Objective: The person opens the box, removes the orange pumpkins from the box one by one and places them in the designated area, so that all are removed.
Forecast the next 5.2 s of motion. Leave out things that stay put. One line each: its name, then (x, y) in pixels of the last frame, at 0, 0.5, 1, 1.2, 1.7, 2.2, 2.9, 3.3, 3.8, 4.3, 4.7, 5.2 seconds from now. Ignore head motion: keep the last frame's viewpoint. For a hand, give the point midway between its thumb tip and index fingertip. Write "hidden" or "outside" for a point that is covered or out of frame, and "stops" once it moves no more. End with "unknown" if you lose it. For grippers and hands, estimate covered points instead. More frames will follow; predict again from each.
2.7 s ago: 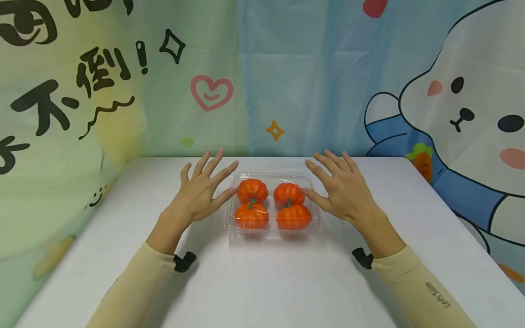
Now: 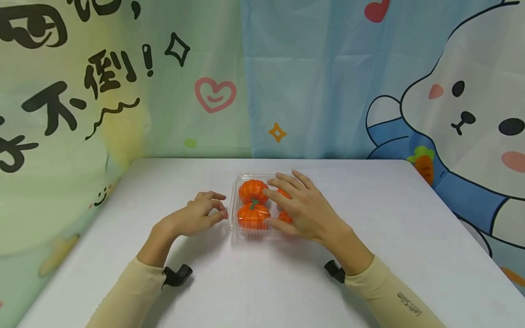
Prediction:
right hand: (271, 205) (263, 219) (258, 225) (255, 228) (255, 227) (253, 224) (251, 218) (250, 217) (248, 212) (248, 211) (246, 205) (257, 206)

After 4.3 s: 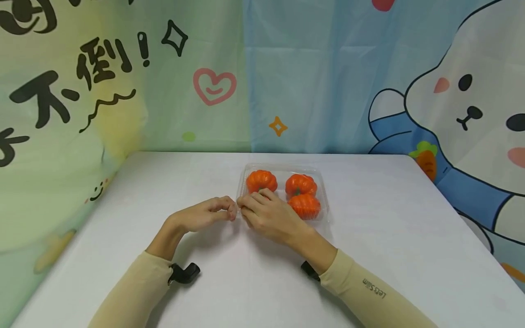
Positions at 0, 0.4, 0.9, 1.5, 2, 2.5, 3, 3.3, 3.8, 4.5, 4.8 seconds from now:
left hand: (238, 216) (234, 220) (234, 217) (234, 217) (235, 215) (242, 215) (240, 218) (234, 217) (233, 221) (234, 228) (235, 228)
right hand: (249, 208) (247, 202) (258, 202) (287, 202) (299, 208) (304, 210) (307, 204) (319, 188) (322, 148) (319, 148) (316, 154)

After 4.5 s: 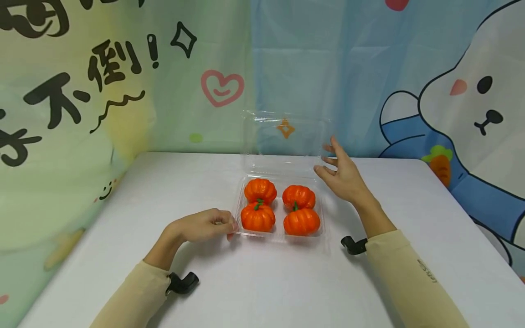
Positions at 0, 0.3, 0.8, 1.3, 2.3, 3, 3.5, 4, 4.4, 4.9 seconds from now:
small orange pumpkin: (299, 198) (299, 198) (299, 198) (299, 198) (299, 198) (299, 198) (305, 208) (306, 205) (310, 194) (326, 181)
right hand: (328, 151) (324, 157) (320, 165) (320, 171) (311, 183) (309, 193) (308, 195) (309, 191) (312, 182) (323, 173)

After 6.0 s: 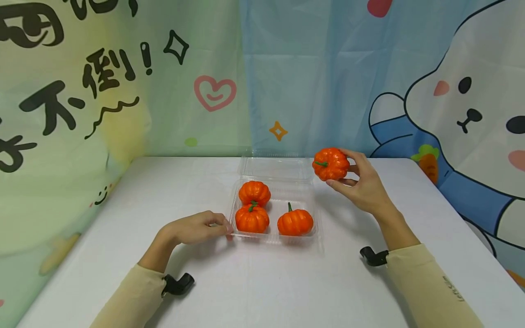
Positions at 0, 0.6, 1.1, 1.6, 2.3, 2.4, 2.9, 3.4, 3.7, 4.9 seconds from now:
small orange pumpkin: (331, 164) (348, 166) (367, 166) (374, 169) (381, 174) (382, 175) (388, 177) stops
right hand: (338, 167) (353, 167) (372, 166) (380, 169) (392, 173) (393, 174) (399, 176) (399, 176) (400, 173) (376, 170)

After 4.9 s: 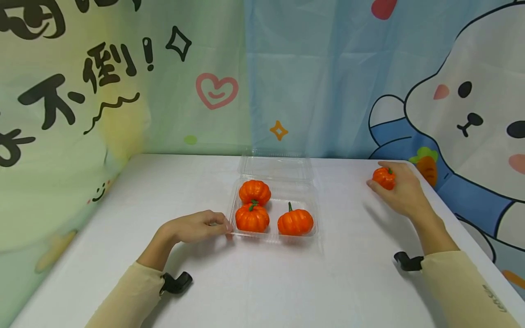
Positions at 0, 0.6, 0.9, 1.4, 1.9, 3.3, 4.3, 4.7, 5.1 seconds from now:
right hand: (376, 171) (358, 179) (350, 182) (338, 185) (322, 189) (301, 206) (298, 214) (297, 215) (299, 210)

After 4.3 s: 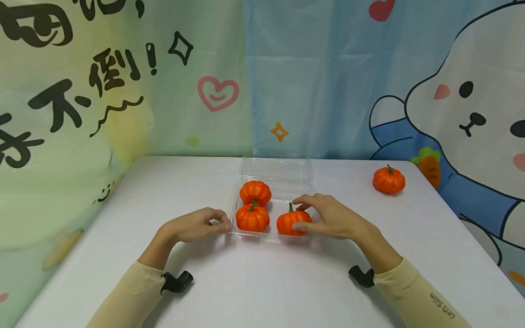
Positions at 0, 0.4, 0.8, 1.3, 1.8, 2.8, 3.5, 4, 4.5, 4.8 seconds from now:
small orange pumpkin: (294, 223) (293, 222) (293, 214) (294, 207) (304, 200) (330, 188) (353, 187) (366, 188) (377, 190) (382, 191)
right hand: (298, 214) (296, 215) (299, 210) (300, 208) (312, 202) (337, 192) (360, 189) (373, 190) (384, 191) (389, 192)

